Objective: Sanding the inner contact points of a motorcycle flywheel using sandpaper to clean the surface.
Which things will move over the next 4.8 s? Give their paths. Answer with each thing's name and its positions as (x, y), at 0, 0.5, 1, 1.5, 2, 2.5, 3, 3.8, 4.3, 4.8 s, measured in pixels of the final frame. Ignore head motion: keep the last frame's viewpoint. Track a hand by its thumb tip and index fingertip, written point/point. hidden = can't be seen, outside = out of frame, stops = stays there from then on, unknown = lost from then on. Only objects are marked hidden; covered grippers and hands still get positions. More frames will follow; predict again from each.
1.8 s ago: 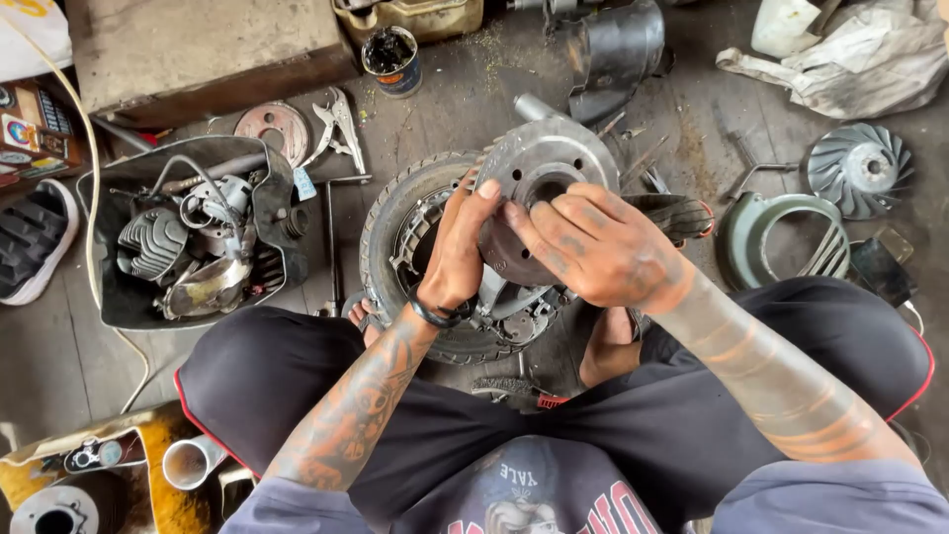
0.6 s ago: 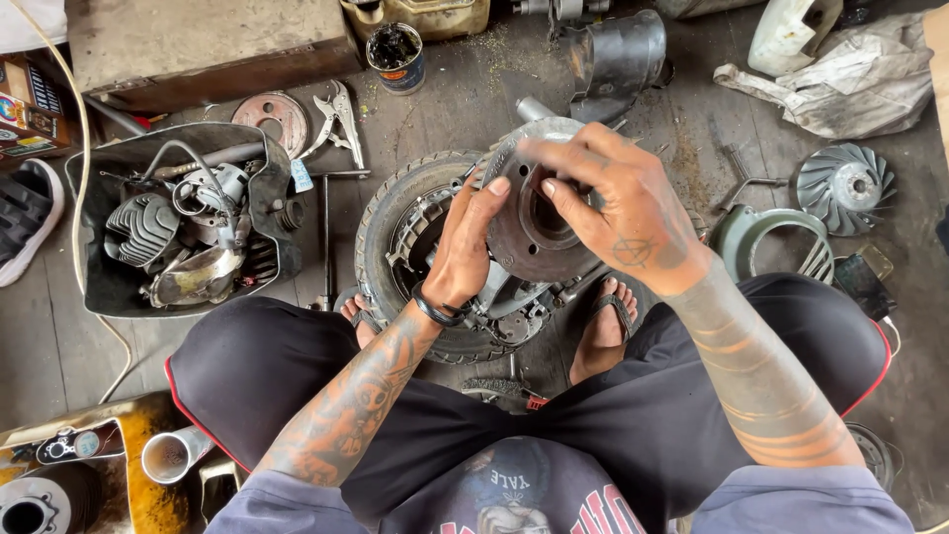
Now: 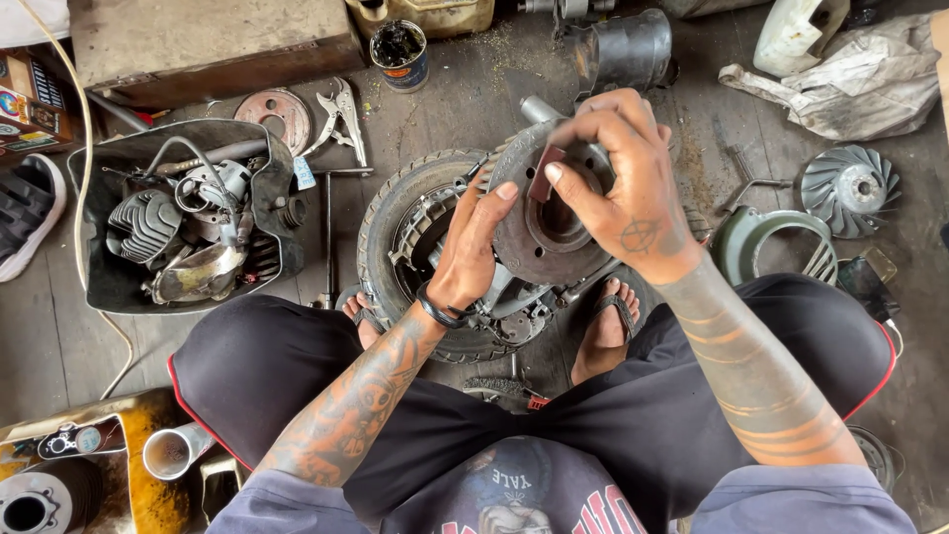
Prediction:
small folded piece of sandpaper: (546, 172) (540, 172) (533, 173) hidden hidden hidden hidden (521, 185) (525, 183) (540, 182)
left hand: (501, 195)/(505, 165) (498, 194)/(516, 190) (496, 197)/(516, 157) (489, 198)/(516, 162) (495, 196)/(517, 157) (492, 197)/(514, 163) (489, 197)/(509, 161) (500, 196)/(511, 155) (508, 197)/(508, 159) (524, 188)/(508, 155)
right hand: (553, 178)/(555, 149) (522, 274)/(529, 172) (527, 277)/(543, 165) (531, 278)/(544, 162) (552, 286)/(551, 158) (553, 276)/(553, 156) (546, 275)/(544, 164) (534, 214)/(514, 180) (553, 185)/(532, 182) (556, 183)/(544, 181)

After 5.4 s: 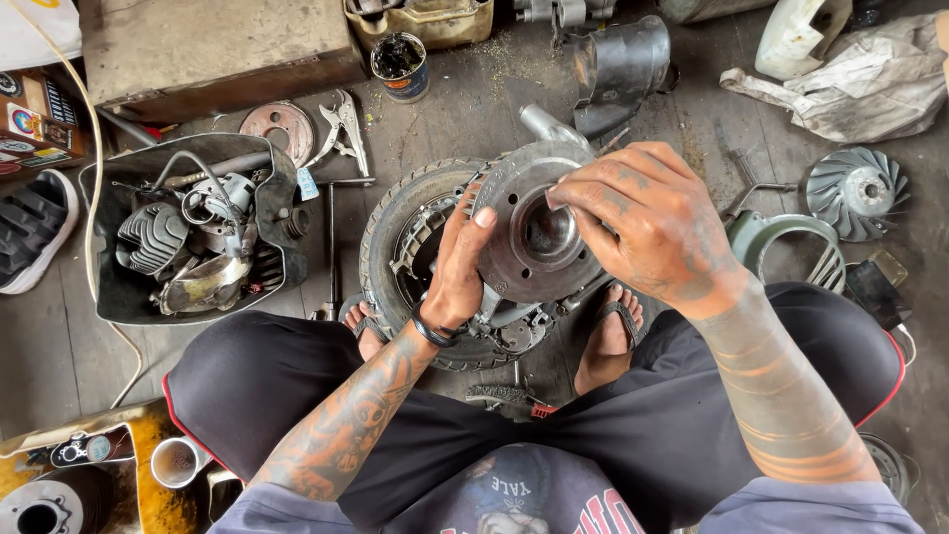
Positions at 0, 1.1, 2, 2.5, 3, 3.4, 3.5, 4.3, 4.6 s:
round finned metal flywheel: (540, 223) (535, 223) (536, 216) (536, 217) (536, 217) (534, 216) (533, 216) (531, 212) (529, 199)
small folded piece of sandpaper: (553, 199) hidden (528, 192) (530, 193) (534, 192) (525, 210) (524, 209) (523, 185) (520, 177)
left hand: (514, 209)/(504, 171) (489, 214)/(507, 167) (483, 200)/(499, 173) (485, 197)/(497, 172) (485, 199)/(498, 175) (484, 197)/(501, 172) (483, 198)/(502, 174) (480, 199)/(497, 165) (466, 200)/(487, 183)
right hand: (575, 187)/(556, 191) (507, 319)/(520, 188) (536, 223)/(510, 182) (522, 224)/(514, 196) (529, 222)/(520, 192) (521, 222)/(521, 202) (506, 242)/(516, 203) (517, 214)/(506, 194) (508, 201)/(503, 183)

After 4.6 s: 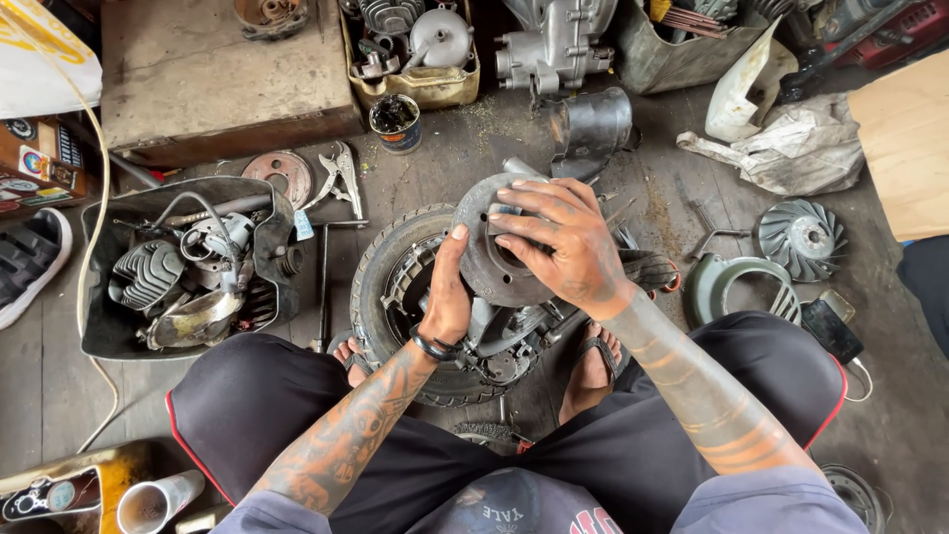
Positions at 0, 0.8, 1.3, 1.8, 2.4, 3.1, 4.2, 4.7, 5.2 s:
small folded piece of sandpaper: (504, 214) (520, 206) (507, 236) (521, 228) (514, 229) (525, 207) hidden (527, 216) (527, 211)
left hand: (456, 240)/(474, 227) (475, 235)/(489, 202) (473, 244)/(487, 214) (474, 248)/(488, 215) (481, 253)/(493, 218) (475, 251)/(491, 220) (477, 247)/(493, 216) (479, 244)/(488, 217) (480, 245)/(474, 219)
right hand: (494, 233)/(490, 218) (507, 232)/(497, 206) (501, 289)/(483, 238) (510, 241)/(506, 227) (515, 242)/(506, 237) (529, 220)/(527, 218) (532, 233)/(517, 223) (535, 220)/(528, 217) (535, 220)/(531, 217)

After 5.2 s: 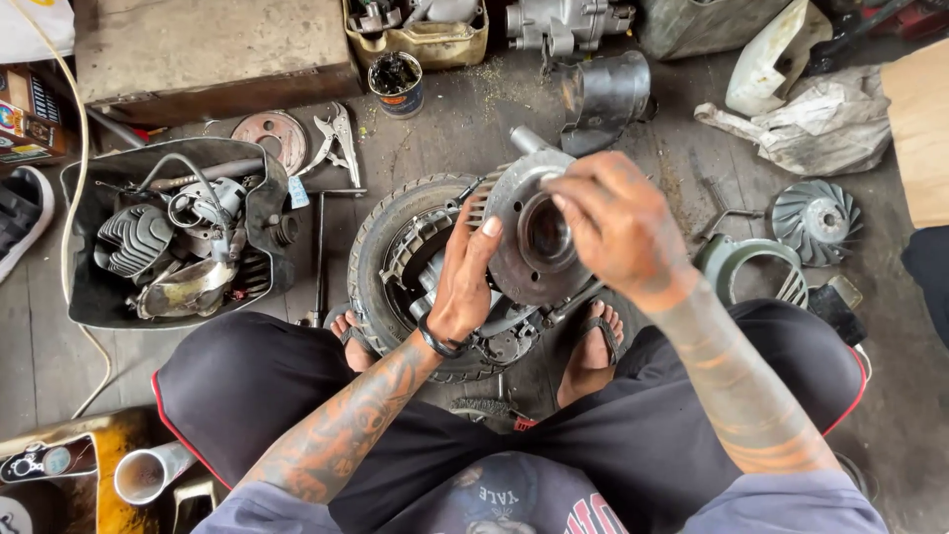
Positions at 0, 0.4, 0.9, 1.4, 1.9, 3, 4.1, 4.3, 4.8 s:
small folded piece of sandpaper: (549, 182) (535, 205) (517, 233) (509, 248) (562, 248) (578, 233) (602, 197) (618, 188) (594, 218)
left hand: (496, 220)/(487, 187) (500, 225)/(507, 184) (503, 226)/(504, 185) (491, 200)/(497, 183) (489, 210)/(497, 180) (501, 201)/(493, 181) (480, 218)/(476, 193) (487, 216)/(494, 184) (528, 234)/(512, 186)
right hand: (557, 193)/(552, 189) (519, 233)/(506, 236) (533, 237)/(518, 235) (525, 249)/(509, 247) (572, 256)/(562, 250) (592, 237)/(581, 233) (622, 197)/(605, 201) (638, 192)/(622, 194) (577, 236)/(557, 231)

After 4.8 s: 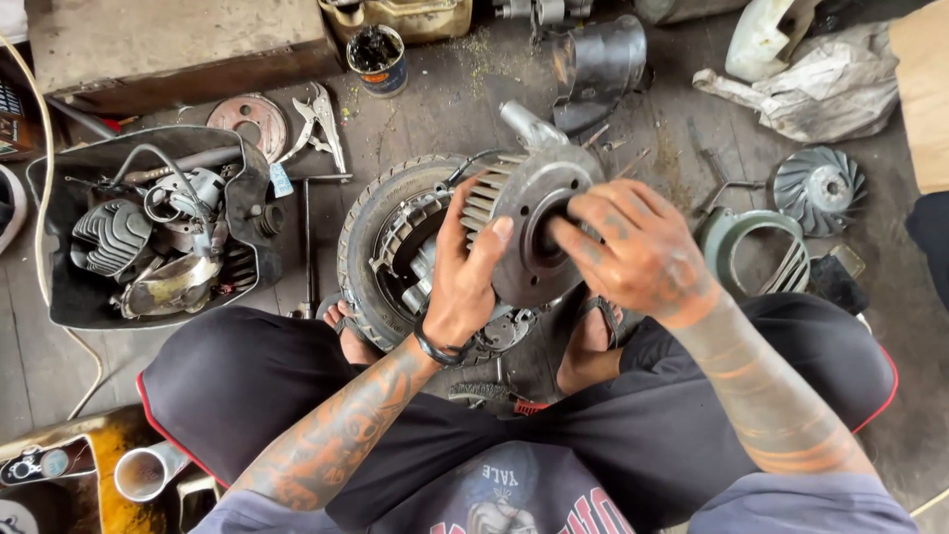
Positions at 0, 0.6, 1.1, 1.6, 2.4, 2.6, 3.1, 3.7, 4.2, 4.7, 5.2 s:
small folded piece of sandpaper: (583, 202) (552, 245) (568, 240) (564, 257) (576, 227) (569, 216) (582, 228) (561, 259) (557, 237) (567, 219) (573, 218)
left hand: (513, 223)/(496, 171) (516, 217)/(497, 158) (516, 218)/(496, 157) (529, 235)/(513, 161) (512, 218)/(501, 156) (516, 220)/(505, 158) (500, 220)/(492, 166) (520, 228)/(510, 160) (514, 222)/(505, 160) (510, 217)/(503, 158) (521, 210)/(511, 149)
right hand: (565, 223)/(544, 218) (575, 280)/(554, 247) (571, 263)/(555, 246) (573, 275)/(555, 266) (583, 239)/(565, 230) (576, 225)/(560, 216) (583, 251)/(570, 237) (567, 276)/(558, 272) (559, 249)/(564, 248) (565, 228)/(565, 231) (563, 228)/(571, 232)

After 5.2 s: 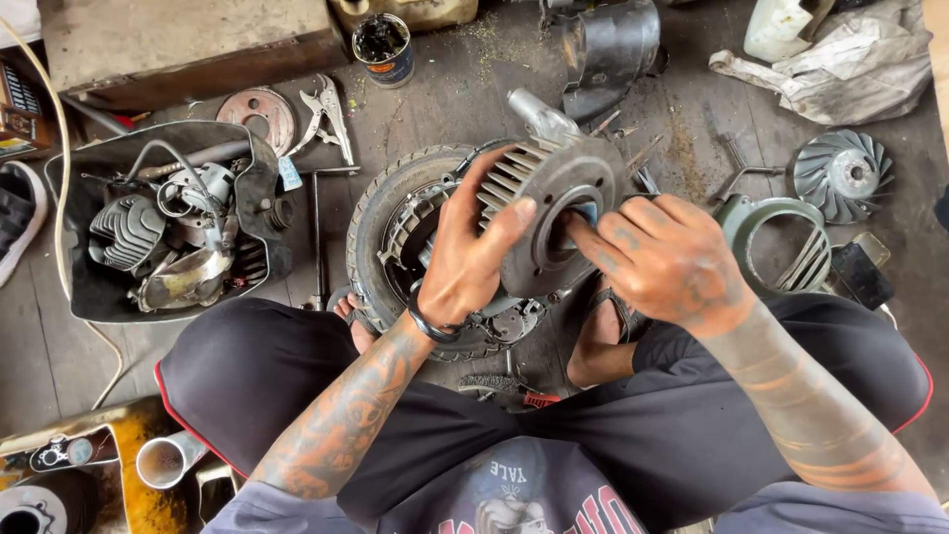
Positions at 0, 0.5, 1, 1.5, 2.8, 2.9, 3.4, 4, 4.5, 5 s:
round finned metal flywheel: (555, 217) (549, 215) (558, 221) (568, 231) (550, 206) (552, 208) (540, 200) (531, 197) (534, 196) (543, 189)
small folded piece of sandpaper: (584, 214) (580, 212) (582, 221) (597, 224) (604, 219) (585, 214) (575, 203) hidden hidden hidden
left hand: (529, 206)/(520, 143) (521, 203)/(516, 149) (532, 218)/(525, 152) (547, 228)/(544, 161) (539, 223)/(528, 127) (543, 228)/(532, 133) (530, 224)/(517, 129) (519, 213)/(504, 127) (524, 217)/(507, 127) (531, 206)/(511, 121)
right hand: (573, 225)/(582, 228) (579, 227)/(569, 220) (585, 237)/(572, 231) (608, 239)/(591, 235) (608, 234)/(585, 230) (570, 224)/(575, 224) (567, 209)/(564, 188) (549, 202)/(570, 182) (553, 199)/(589, 181) (587, 206)/(557, 182)

